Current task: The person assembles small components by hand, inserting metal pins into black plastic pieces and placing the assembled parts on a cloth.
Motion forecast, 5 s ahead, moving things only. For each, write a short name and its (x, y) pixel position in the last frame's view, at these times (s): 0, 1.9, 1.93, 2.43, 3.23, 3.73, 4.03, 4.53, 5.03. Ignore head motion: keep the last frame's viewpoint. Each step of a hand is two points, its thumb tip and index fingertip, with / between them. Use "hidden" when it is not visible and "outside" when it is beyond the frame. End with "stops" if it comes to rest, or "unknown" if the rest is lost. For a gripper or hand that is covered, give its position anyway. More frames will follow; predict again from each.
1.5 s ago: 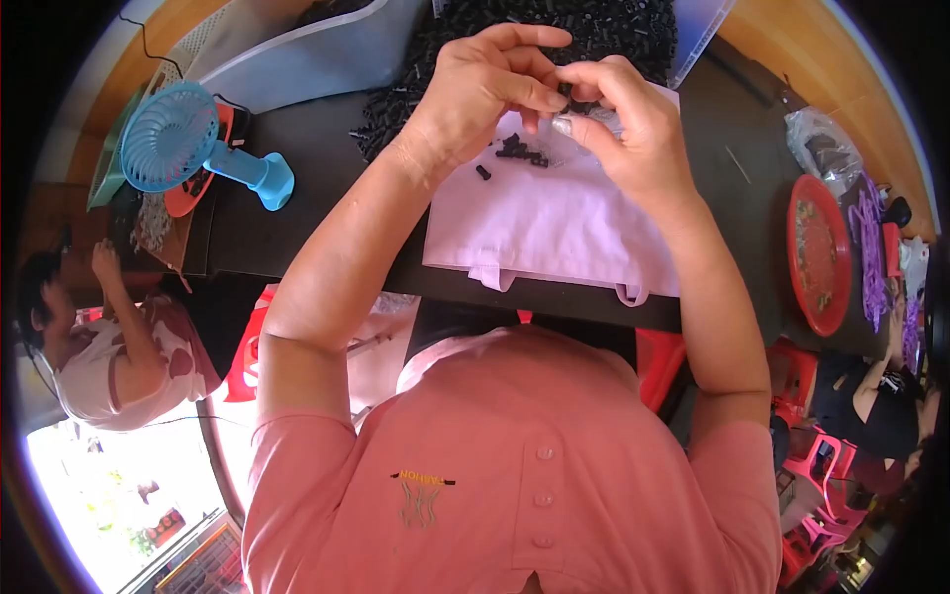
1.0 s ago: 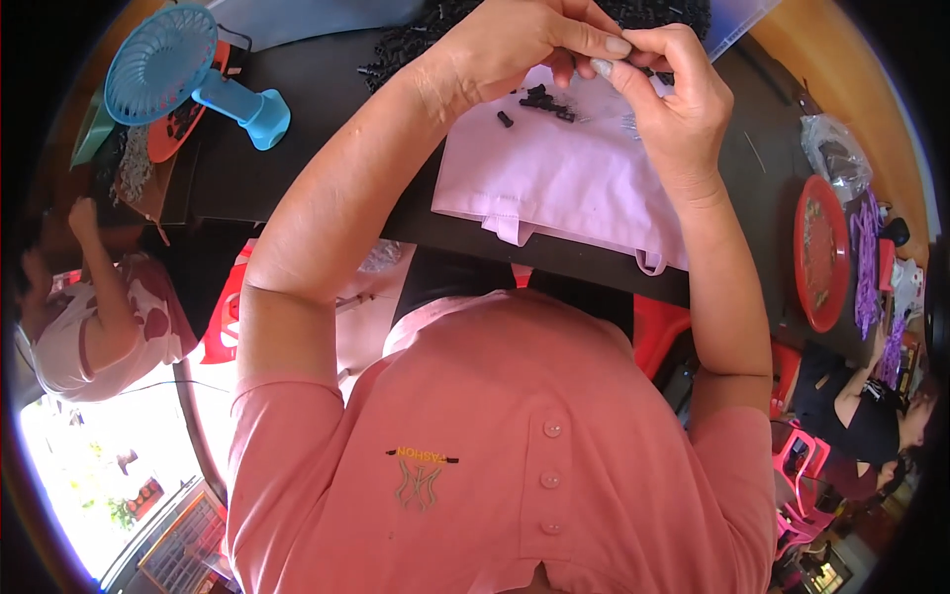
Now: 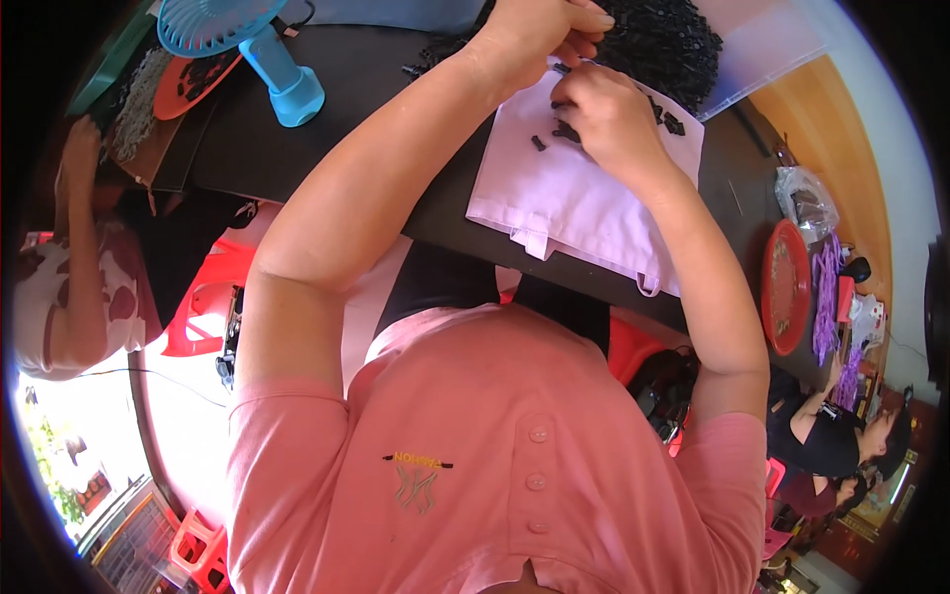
left hand: (598, 17)/(597, 21) (641, 106)/(636, 102) (640, 107)/(636, 102) (640, 111)/(636, 107) (633, 107)/(630, 108) (637, 103)/(635, 107) (638, 86)/(642, 103) (649, 70)/(645, 79) outside
right hand: (569, 104)/(565, 93) (654, 97)/(645, 87) (654, 98)/(646, 88) (655, 103)/(658, 95) (644, 104)/(642, 99) (632, 114)/(651, 99) (634, 114)/(660, 105) (633, 105)/(663, 88) (693, 90)/(703, 87)

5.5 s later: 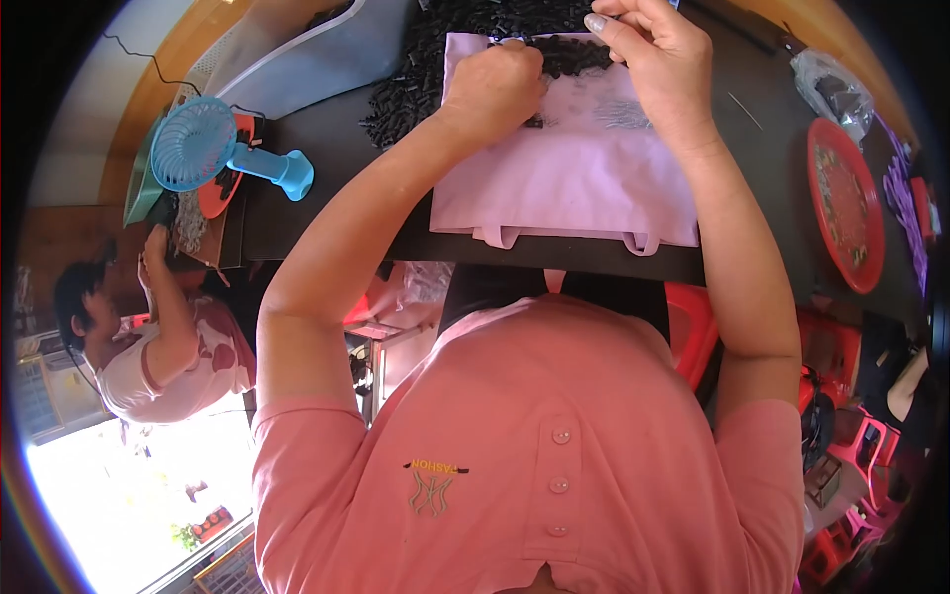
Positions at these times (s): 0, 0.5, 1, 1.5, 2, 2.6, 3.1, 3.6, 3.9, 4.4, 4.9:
small black plastic piece: hidden hidden (552, 55) (554, 47) (547, 68) hidden hidden hidden hidden (577, 52) (576, 55)
left hand: (538, 85)/(528, 78) (521, 85)/(518, 79) (539, 57)/(545, 67) (543, 49)/(564, 53) (539, 65)/(553, 54) (520, 62)/(527, 50) (518, 72)/(519, 65) (537, 68)/(535, 58) (551, 75)/(540, 64) (571, 60)/(564, 61) (576, 65)/(569, 51)
right hand: (595, 17)/(604, 15) (589, 27)/(598, 22) (573, 49)/(565, 31) (570, 49)/(562, 41) (565, 70)/(557, 59) (571, 67)/(563, 55) (570, 61)/(567, 53) (587, 38)/(584, 26) (589, 40)/(587, 29) (592, 38)/(587, 28) (580, 42)/(574, 32)

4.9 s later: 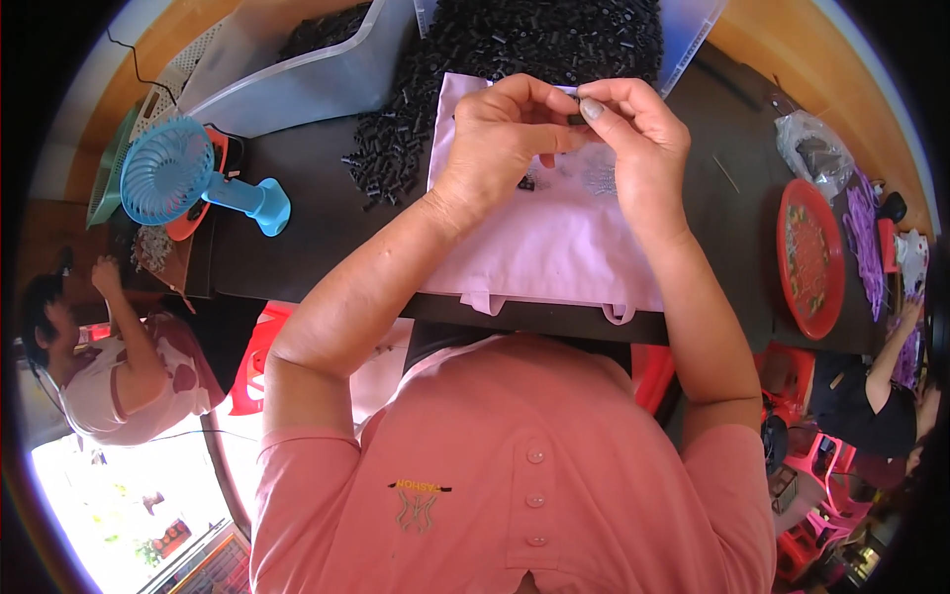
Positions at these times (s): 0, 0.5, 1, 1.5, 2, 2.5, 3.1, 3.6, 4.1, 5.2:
small black plastic piece: (577, 117) (565, 104) (573, 117) (497, 47) hidden hidden (502, 52) (561, 104) (571, 113) (567, 111)
left hand: (576, 128)/(571, 112) (560, 106)/(552, 96) (567, 123)/(569, 113) (487, 48)/(493, 50) (469, 37)/(473, 37) (481, 36)/(481, 36) (495, 56)/(497, 56) (551, 103)/(554, 99) (563, 114)/(565, 110) (565, 120)/(562, 113)
right hand: (584, 104)/(580, 92) (589, 104)/(584, 92) (585, 107)/(583, 98) (567, 127)/(552, 105) (516, 144)/(508, 140) (488, 193)/(486, 182) (496, 183)/(490, 176) (578, 97)/(568, 92) (589, 100)/(579, 90) (581, 104)/(569, 98)

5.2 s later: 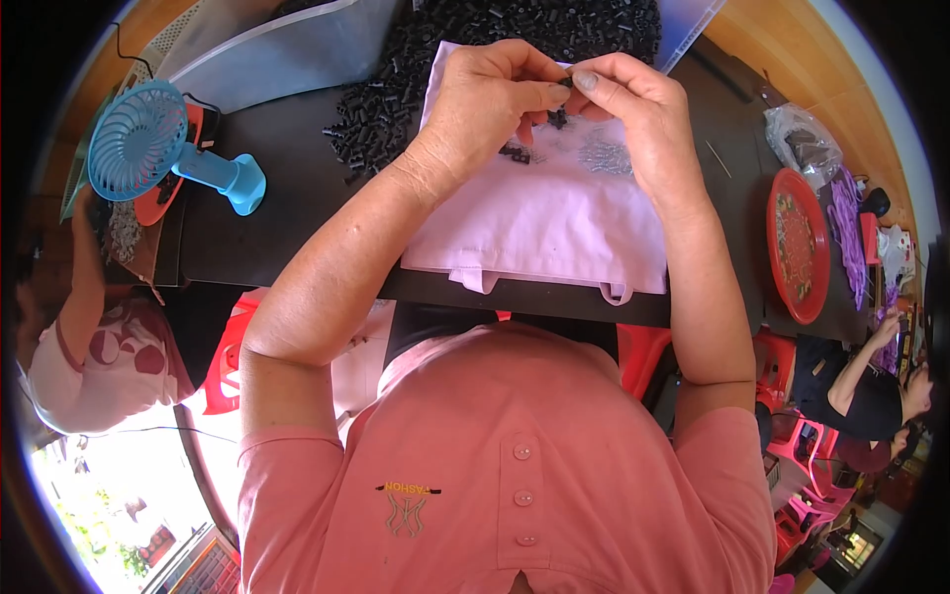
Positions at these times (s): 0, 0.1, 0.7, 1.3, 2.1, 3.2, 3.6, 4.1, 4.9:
left hand: (566, 93)/(562, 87) (565, 93)/(562, 87) (565, 104)/(563, 98) (562, 98)/(560, 93) (556, 71)/(566, 88) outside (532, 117)/(530, 102) (521, 71)/(525, 78) (523, 67)/(530, 65)
right hand: (582, 79)/(570, 72) (582, 81)/(569, 74) (579, 90)/(580, 84) (571, 90)/(563, 78) (558, 101)/(585, 83) (614, 58)/(631, 50) (608, 56)/(620, 55) (562, 100)/(562, 91) (557, 105)/(552, 94)

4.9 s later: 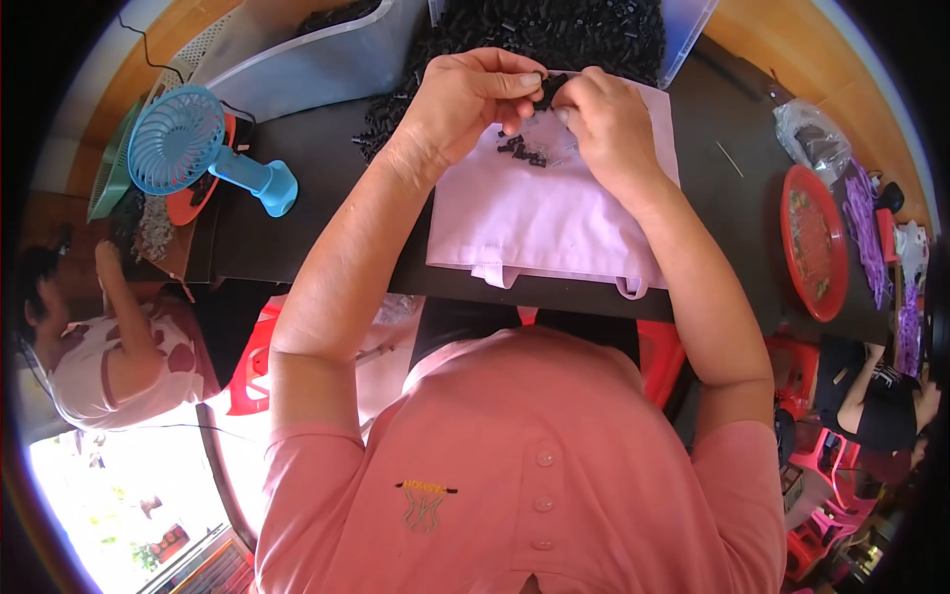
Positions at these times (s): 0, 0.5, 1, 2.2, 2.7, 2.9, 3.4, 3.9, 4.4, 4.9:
small black plastic piece: (543, 79) (564, 99) (548, 83) (561, 87) (515, 54) (519, 50) (524, 52) (562, 86) (562, 95) (565, 94)
left hand: (534, 76)/(541, 75) (558, 101)/(562, 93) (535, 76)/(547, 79) (544, 78)/(553, 99) (498, 52)/(506, 54) (498, 46)/(511, 47) (507, 55)/(516, 53) (552, 92)/(558, 89) (558, 98)/(562, 96) (557, 104)/(561, 96)
right hand: (570, 113)/(564, 102) (589, 77)/(579, 73) (577, 85)/(569, 80) (573, 90)/(570, 78) (558, 115)/(551, 102) (527, 149)/(518, 139) (528, 151)/(521, 147) (585, 79)/(574, 71) (596, 73)/(586, 65) (580, 88)/(567, 75)

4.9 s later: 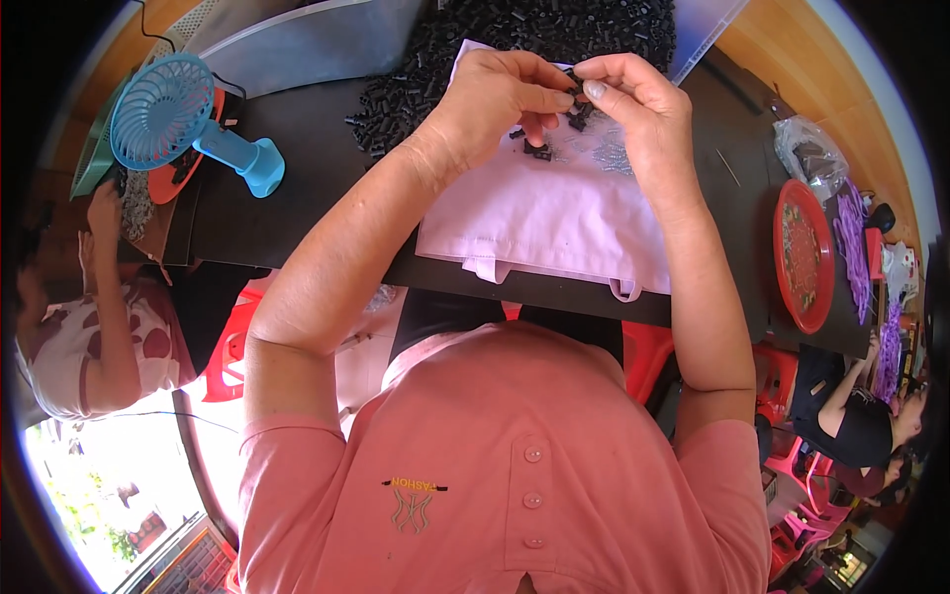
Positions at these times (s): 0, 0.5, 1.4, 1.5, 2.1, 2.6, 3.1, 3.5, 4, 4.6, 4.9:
small black plastic piece: (574, 89) (578, 97) (575, 92) (572, 94) (558, 87) (562, 93) (572, 109) (584, 101) stops
left hand: (566, 99)/(569, 91) (571, 105)/(571, 98) (569, 97)/(571, 92) (568, 98)/(570, 93) (551, 92)/(554, 87) (555, 97)/(558, 93) (561, 107)/(562, 101) (575, 107)/(578, 101) (577, 105)/(583, 100) (581, 115)/(582, 106) (578, 105)/(577, 101)
right hand: (590, 85)/(579, 71) (593, 92)/(584, 68) (585, 83)/(577, 80) (581, 83)/(572, 84) (604, 137)/(600, 132) (603, 135)/(590, 132) (589, 118)/(587, 111) (599, 91)/(587, 81) (605, 89)/(598, 73) (608, 95)/(596, 77) (604, 95)/(590, 78)

